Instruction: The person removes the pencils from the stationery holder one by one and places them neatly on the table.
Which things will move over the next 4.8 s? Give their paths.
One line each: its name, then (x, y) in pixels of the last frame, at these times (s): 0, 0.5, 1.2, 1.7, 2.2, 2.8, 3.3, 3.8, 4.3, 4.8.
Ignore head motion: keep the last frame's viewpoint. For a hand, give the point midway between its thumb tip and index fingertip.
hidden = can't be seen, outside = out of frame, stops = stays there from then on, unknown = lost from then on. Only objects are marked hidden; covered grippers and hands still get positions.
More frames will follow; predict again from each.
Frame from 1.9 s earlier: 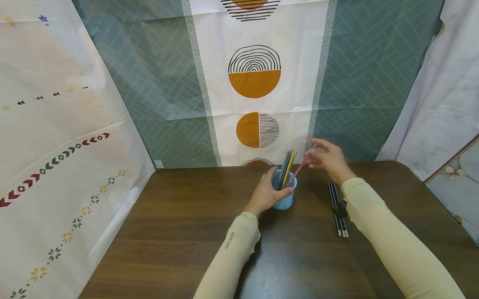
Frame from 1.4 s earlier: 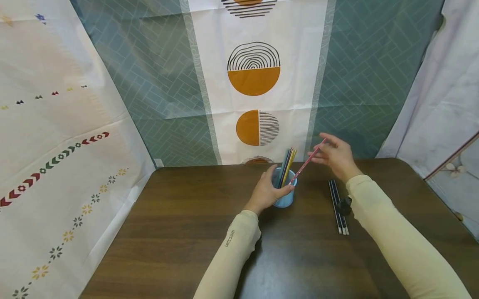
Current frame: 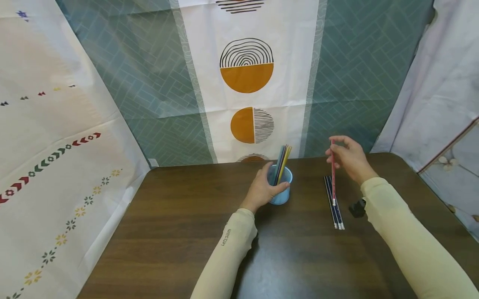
red patterned pencil: (333, 173) (343, 179) (346, 192) (346, 197) (344, 201) (341, 202) stops
right hand: (329, 142) (333, 149) (337, 167) (334, 173) (331, 176) (331, 179) (336, 182) (321, 162) (294, 154) (285, 156)

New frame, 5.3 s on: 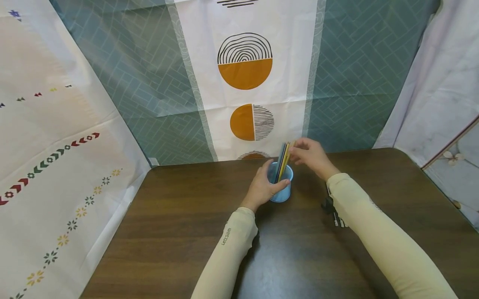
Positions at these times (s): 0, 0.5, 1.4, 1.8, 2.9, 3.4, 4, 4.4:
yellow pencil: (285, 162) (293, 157) (306, 152) (312, 151) (327, 164) (332, 172) (347, 186) (348, 193)
right hand: (289, 149) (296, 143) (318, 130) (324, 130) (335, 141) (335, 149) (343, 162) (342, 170)

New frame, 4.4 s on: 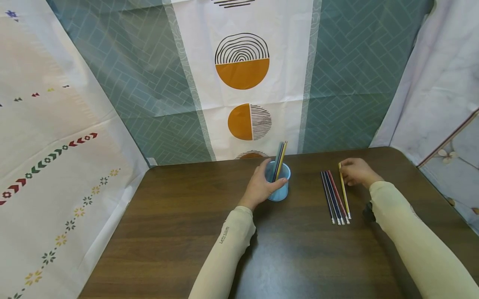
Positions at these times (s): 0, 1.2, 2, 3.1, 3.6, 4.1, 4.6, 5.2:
right hand: (339, 169) (335, 172) (328, 163) (281, 146) (282, 146) (283, 145) (287, 143) (293, 141)

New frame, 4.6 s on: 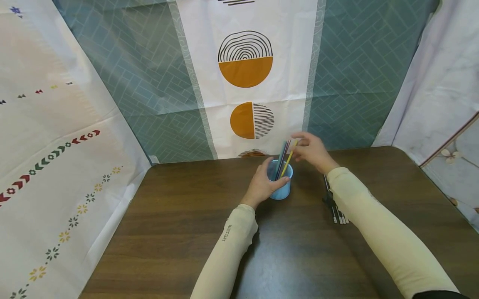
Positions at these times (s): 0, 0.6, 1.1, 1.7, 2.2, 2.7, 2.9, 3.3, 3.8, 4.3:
yellow pencil: (289, 159) (293, 157) (296, 155) (303, 153) (308, 151) (320, 154) (323, 156) (330, 160) (343, 164) (349, 170)
right hand: (290, 142) (295, 140) (299, 138) (309, 131) (320, 126) (331, 126) (332, 127) (332, 131) (337, 134) (342, 141)

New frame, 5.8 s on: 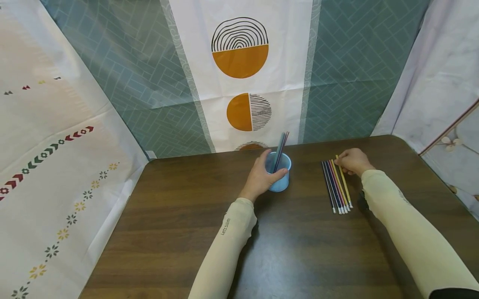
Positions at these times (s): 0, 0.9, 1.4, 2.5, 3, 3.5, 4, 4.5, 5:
red patterned pencil: (282, 150) (282, 150) (282, 150) (282, 151) (286, 150) (291, 147) (296, 147) (299, 146) (303, 144)
right hand: (336, 161) (337, 163) (317, 142) (283, 136) (287, 132) (296, 126) (303, 124) (314, 121) (321, 118)

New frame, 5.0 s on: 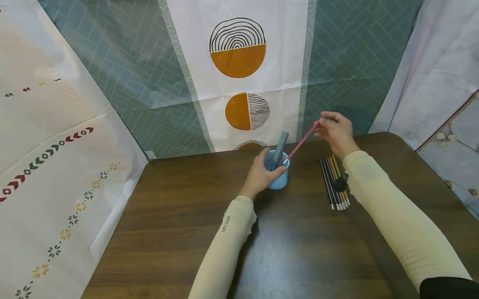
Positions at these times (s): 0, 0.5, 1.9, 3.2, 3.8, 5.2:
red patterned pencil: (301, 142) (307, 140) (336, 153) (346, 179) (343, 179) hidden
right hand: (318, 117) (324, 117) (339, 129) (338, 156) (333, 156) (292, 130)

